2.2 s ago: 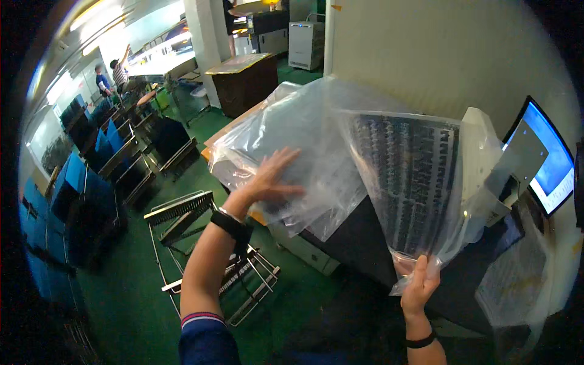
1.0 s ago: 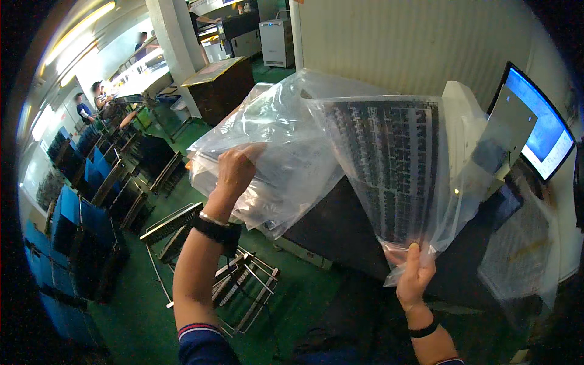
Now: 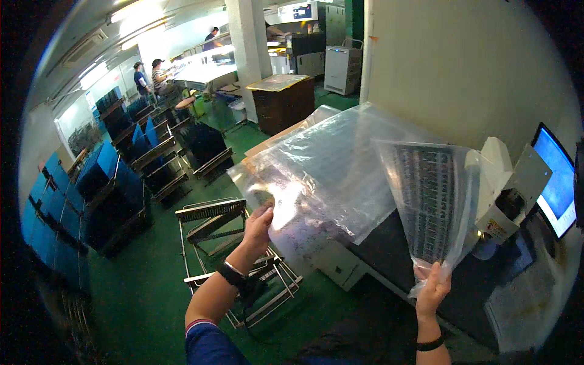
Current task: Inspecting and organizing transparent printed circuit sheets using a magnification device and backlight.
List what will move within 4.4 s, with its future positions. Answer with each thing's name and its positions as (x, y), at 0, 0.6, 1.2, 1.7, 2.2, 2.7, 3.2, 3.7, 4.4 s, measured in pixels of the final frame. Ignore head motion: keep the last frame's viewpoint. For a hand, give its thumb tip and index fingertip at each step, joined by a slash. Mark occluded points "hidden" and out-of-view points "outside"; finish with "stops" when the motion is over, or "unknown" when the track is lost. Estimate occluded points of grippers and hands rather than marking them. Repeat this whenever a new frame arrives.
dark circuit film in clear plastic sleeve: (427, 199) (366, 177) (364, 165) stops
large transparent printed circuit sheets: (315, 187) (231, 233) (217, 249) (168, 251) (377, 208) (353, 239) stops
left hand: (273, 210)/(275, 203) (150, 284)/(151, 270) (130, 284)/(133, 273) (100, 328)/(102, 314) (223, 209)/(229, 212) (246, 268)/(247, 265) (240, 257)/(236, 268) (236, 251)/(244, 258) (229, 249)/(239, 260)
right hand: (437, 266)/(435, 263) (371, 228)/(370, 216) (298, 279)/(307, 276) (256, 286)/(260, 251) (461, 256)/(462, 232) (437, 260)/(436, 251) (436, 257)/(435, 263) (437, 257)/(436, 264) (444, 256)/(439, 266)

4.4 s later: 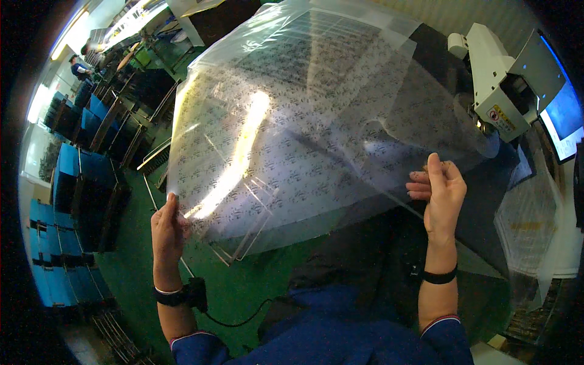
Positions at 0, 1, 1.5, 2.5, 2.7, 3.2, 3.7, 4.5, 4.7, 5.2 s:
large transparent printed circuit sheets: (308, 137) (314, 136) (313, 134) (306, 124) (313, 121) (311, 111) (328, 113) (287, 142) (291, 138) (304, 140)
left hand: (171, 195)/(186, 203) (163, 190)/(174, 196) (159, 187)/(170, 195) (163, 196)/(174, 208) (171, 196)/(180, 212) (171, 205)/(176, 221) (177, 202)/(179, 220) (182, 194)/(195, 197) (183, 188)/(192, 186) (204, 188)/(218, 191)
right hand: (436, 155)/(430, 169) (445, 159)/(432, 170) (444, 160)/(432, 171) (432, 164)/(427, 175) (430, 162)/(424, 167) (415, 165)/(411, 167) (416, 169)/(414, 159) (423, 160)/(424, 150) (424, 159)/(424, 149) (428, 156)/(428, 148)

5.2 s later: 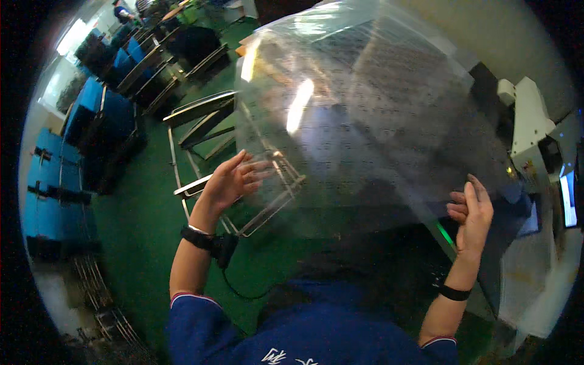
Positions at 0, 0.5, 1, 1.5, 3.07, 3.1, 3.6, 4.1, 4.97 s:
large transparent printed circuit sheets: (370, 132) (346, 143) (328, 109) (382, 145) (355, 168) (353, 169) (349, 163) stops
left hand: (243, 152)/(257, 158) (223, 149)/(237, 145) (276, 187)/(284, 184) (403, 246)/(404, 240) (235, 161)/(243, 162) (237, 162)/(244, 164) (240, 171)/(248, 174) (237, 173)/(247, 177) (235, 175)/(245, 181)
right hand: (472, 183)/(471, 176) (473, 182)/(470, 175) (419, 216)/(437, 184) (430, 235)/(427, 217) (480, 229)/(485, 211) (482, 228)/(485, 212) stops

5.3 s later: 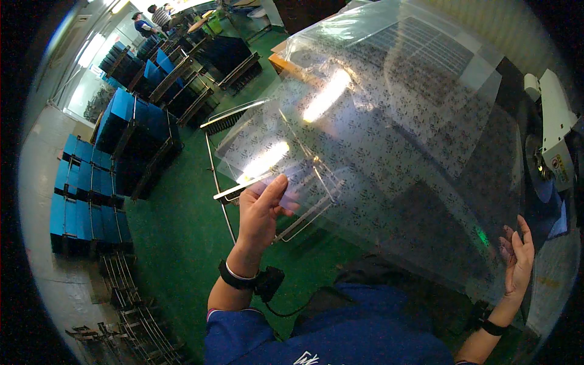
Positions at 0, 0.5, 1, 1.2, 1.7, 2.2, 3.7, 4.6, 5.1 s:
large transparent printed circuit sheets: (390, 165) (395, 170) (409, 174) (409, 174) (409, 174) (410, 174) (395, 169) (394, 169) (388, 170)
left hand: (279, 179)/(289, 184) (276, 178)/(284, 188) (270, 176)/(277, 184) (269, 175)/(276, 184) (268, 176)/(272, 186) (269, 176)/(273, 185) (274, 180)/(278, 192) (274, 180)/(283, 190) (277, 182)/(286, 191)

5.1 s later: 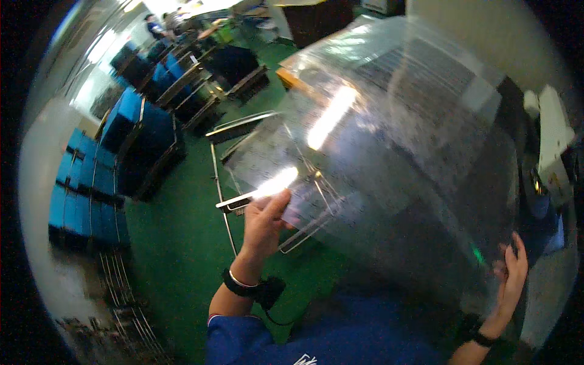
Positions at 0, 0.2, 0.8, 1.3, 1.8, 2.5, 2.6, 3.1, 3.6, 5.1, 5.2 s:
large transparent printed circuit sheets: (388, 187) (388, 185) (387, 185) (390, 184) (387, 185) (405, 178) (418, 177) (464, 153) (489, 120) (415, 165) (415, 165)
left hand: (284, 194)/(292, 203) (287, 193)/(294, 202) (284, 192)/(292, 199) (283, 190)/(291, 194) (275, 193)/(280, 189) (287, 194)/(286, 181) (290, 192)/(289, 175) (308, 178)/(305, 160) (315, 158)/(317, 141) (292, 147)/(296, 140) (281, 147)/(285, 140)
right hand: (512, 245)/(517, 231) (510, 247)/(514, 234) (511, 245)/(515, 234) (511, 246)/(516, 232) (504, 244)/(503, 231) (500, 222)/(493, 212) (501, 219)/(498, 205) (528, 232)/(528, 222) (544, 239)/(545, 232) (541, 181)/(532, 198) (543, 180)/(535, 193)

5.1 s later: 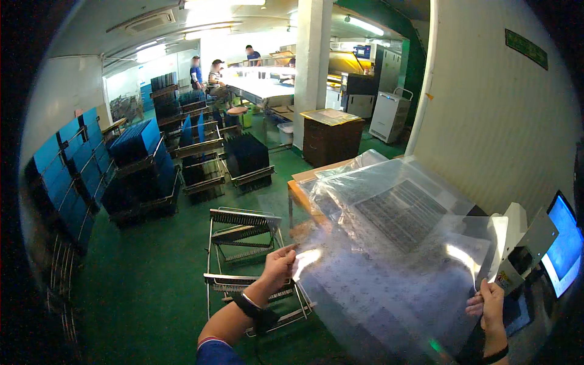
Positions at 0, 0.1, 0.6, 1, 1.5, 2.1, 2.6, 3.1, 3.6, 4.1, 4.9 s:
large transparent printed circuit sheets: (388, 278) (388, 279) (405, 243) (428, 263) (461, 236) (419, 245) (385, 270) (376, 298) (389, 285) (405, 258) (411, 251)
left hand: (295, 252)/(297, 247) (287, 249)/(290, 245) (270, 240)/(272, 236) (284, 244)/(286, 238) (297, 258)/(297, 252) (308, 262)/(313, 259) (308, 269)/(310, 267) (293, 278)/(293, 272) (320, 287)/(322, 280) (356, 286)/(357, 285) (378, 313)/(372, 313)
right hand: (487, 278)/(480, 292) (489, 277)/(483, 288) (555, 270)/(555, 263) unknown

